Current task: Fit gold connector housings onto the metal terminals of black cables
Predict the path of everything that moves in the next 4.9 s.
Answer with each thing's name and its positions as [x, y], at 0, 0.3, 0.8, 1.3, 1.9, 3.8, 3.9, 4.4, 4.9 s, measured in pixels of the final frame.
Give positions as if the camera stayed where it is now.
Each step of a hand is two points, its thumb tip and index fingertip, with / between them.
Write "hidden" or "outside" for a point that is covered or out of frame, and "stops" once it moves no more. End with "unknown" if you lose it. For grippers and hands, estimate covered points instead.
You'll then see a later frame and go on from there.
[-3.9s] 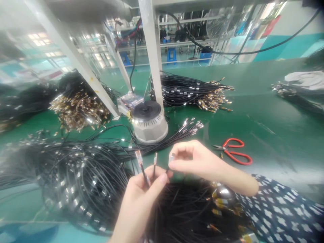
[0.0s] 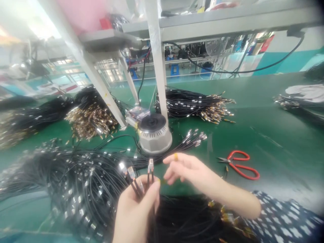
bunch of black cables with metal plugs: [143, 189] [146, 190] [130, 194] [146, 194] [147, 196] [144, 192] [144, 192] [139, 189] [140, 190]
small gold tape piece: [163, 181] [166, 173] [167, 155] [161, 158] [165, 177] [159, 173] [159, 174] [154, 173] [156, 176]
small gold tape piece: [176, 157] [182, 154] [182, 142] [179, 143] [180, 151] [173, 149] [173, 149] [177, 150] [174, 151]
left hand: [160, 179]/[158, 183] [163, 180]/[160, 175] [150, 178]/[150, 184] [170, 188]/[163, 185] [168, 188]/[158, 175] [163, 187]/[154, 172] [162, 185]/[155, 174] [159, 181]/[155, 181] [159, 181]/[156, 188]
right hand: [164, 164]/[162, 167] [164, 173]/[171, 164] [165, 171]/[169, 151] [166, 173]/[167, 153] [164, 182]/[168, 164] [160, 176]/[164, 160] [160, 176]/[164, 161] [161, 172]/[165, 158] [155, 177]/[166, 161]

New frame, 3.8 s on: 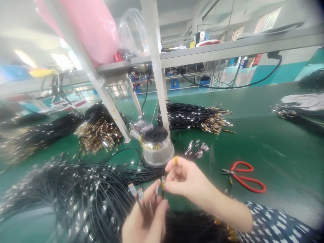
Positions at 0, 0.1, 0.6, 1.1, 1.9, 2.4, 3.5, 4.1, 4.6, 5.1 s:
bunch of black cables with metal plugs: [149, 204] [149, 204] [145, 201] [146, 202] [149, 201] [151, 199] [154, 206] [147, 201] [156, 204] [147, 198]
small gold tape piece: [163, 185] [163, 185] [159, 185] [161, 188] [161, 191] [190, 198] hidden hidden hidden hidden
small gold tape piece: [176, 161] [176, 160] [180, 162] [176, 162] [176, 162] [182, 165] [181, 161] [179, 178] hidden hidden
left hand: [168, 199]/[158, 184] [167, 197]/[160, 187] [163, 193]/[160, 193] [164, 192]/[160, 200] [166, 194]/[166, 207] [169, 190]/[169, 198] [165, 191]/[174, 196] [169, 194]/[166, 192] [181, 197]/[177, 203] [170, 188]/[165, 199]
right hand: [165, 188]/[168, 172] [165, 188]/[167, 172] [165, 183]/[169, 170] [160, 188]/[169, 173] [161, 192]/[170, 173] [181, 174]/[179, 177] [167, 186]/[175, 174] [181, 199]/[175, 197] [189, 210]/[197, 219] [181, 204]/[174, 164]

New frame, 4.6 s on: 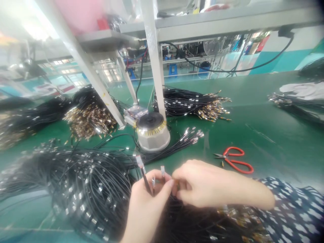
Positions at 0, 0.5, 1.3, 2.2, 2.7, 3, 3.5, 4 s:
bunch of black cables with metal plugs: [150, 185] [140, 180] [148, 185] [147, 185] [147, 181] [148, 182] [148, 183] [158, 183]
left hand: [174, 179]/[170, 184] [164, 171]/[159, 180] [168, 176]/[164, 168] [166, 175]/[164, 171] [169, 176]/[163, 181] [167, 174]/[167, 184] [172, 179]/[165, 187] [180, 190]/[177, 186]
right hand: [181, 190]/[188, 197] [174, 184]/[168, 150] [165, 177]/[173, 163] [161, 175]/[172, 167] [163, 170]/[175, 165] [164, 169]/[176, 165] [165, 177]/[175, 165] [176, 172]/[176, 175]

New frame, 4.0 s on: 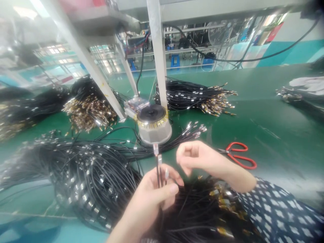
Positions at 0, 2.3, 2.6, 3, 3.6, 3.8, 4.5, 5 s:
bunch of black cables with metal plugs: [160, 177] [140, 168] [142, 172] [146, 173] [148, 177] [149, 177] [150, 176] [150, 174]
small gold tape piece: hidden [162, 127] [167, 163] [166, 164] [165, 167] [163, 169] stops
left hand: [182, 184]/[179, 180] [158, 165]/[158, 173] [161, 168]/[159, 165] [165, 170]/[163, 174] [166, 173]/[164, 164] [167, 175]/[166, 164] [164, 170]/[166, 165] [168, 173]/[162, 174]
right hand: [178, 167]/[178, 169] [165, 124]/[162, 127] [175, 158]/[167, 165] [173, 165]/[167, 165] [166, 170]/[170, 174] [165, 171]/[169, 175] [164, 169]/[168, 175] [164, 168]/[165, 173]

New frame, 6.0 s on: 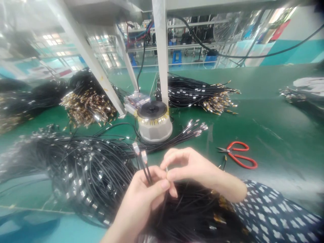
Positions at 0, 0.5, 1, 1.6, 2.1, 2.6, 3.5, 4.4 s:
bunch of black cables with metal plugs: [149, 175] [161, 178] [154, 170] [158, 170] [158, 170] [159, 170] [156, 169] [159, 169]
small gold tape piece: hidden hidden [169, 152] [162, 165] [161, 166] [161, 166] [159, 164] [162, 166]
left hand: [172, 179]/[168, 184] [183, 189]/[181, 193] [162, 169]/[164, 172] [167, 174]/[161, 175] [167, 173]/[162, 175] [168, 173]/[164, 172] [166, 171]/[160, 175] [170, 174]/[166, 176]
right hand: [165, 180]/[165, 175] [164, 163]/[164, 164] [169, 153]/[170, 153] [165, 167]/[175, 159] [163, 167]/[173, 160] [161, 166]/[171, 160] [163, 161]/[172, 153] [163, 166]/[171, 151]

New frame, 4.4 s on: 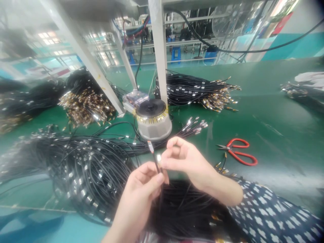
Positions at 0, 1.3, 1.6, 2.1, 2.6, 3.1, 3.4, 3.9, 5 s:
bunch of black cables with metal plugs: [158, 167] [168, 166] [167, 163] [166, 163] [161, 164] [165, 167] [166, 167] [166, 167] [165, 169]
small gold tape piece: [160, 164] [200, 168] [200, 168] [200, 168] hidden hidden hidden hidden hidden
small gold tape piece: hidden hidden hidden [166, 107] [167, 140] [167, 157] [166, 158] [166, 161] [163, 161]
left hand: [168, 173]/[164, 175] [170, 159]/[171, 166] [169, 159]/[170, 165] [169, 158]/[170, 165] [163, 159]/[161, 152] [168, 164]/[165, 154] [169, 164]/[167, 155] [169, 165]/[166, 156] [168, 163]/[169, 173]
right hand: [161, 165]/[170, 150] [170, 116]/[169, 117] [166, 102]/[166, 108] [166, 104]/[167, 105] [167, 138]/[169, 141] [166, 161]/[172, 164] [166, 161]/[172, 164] [166, 160]/[172, 165] [164, 159]/[169, 167]

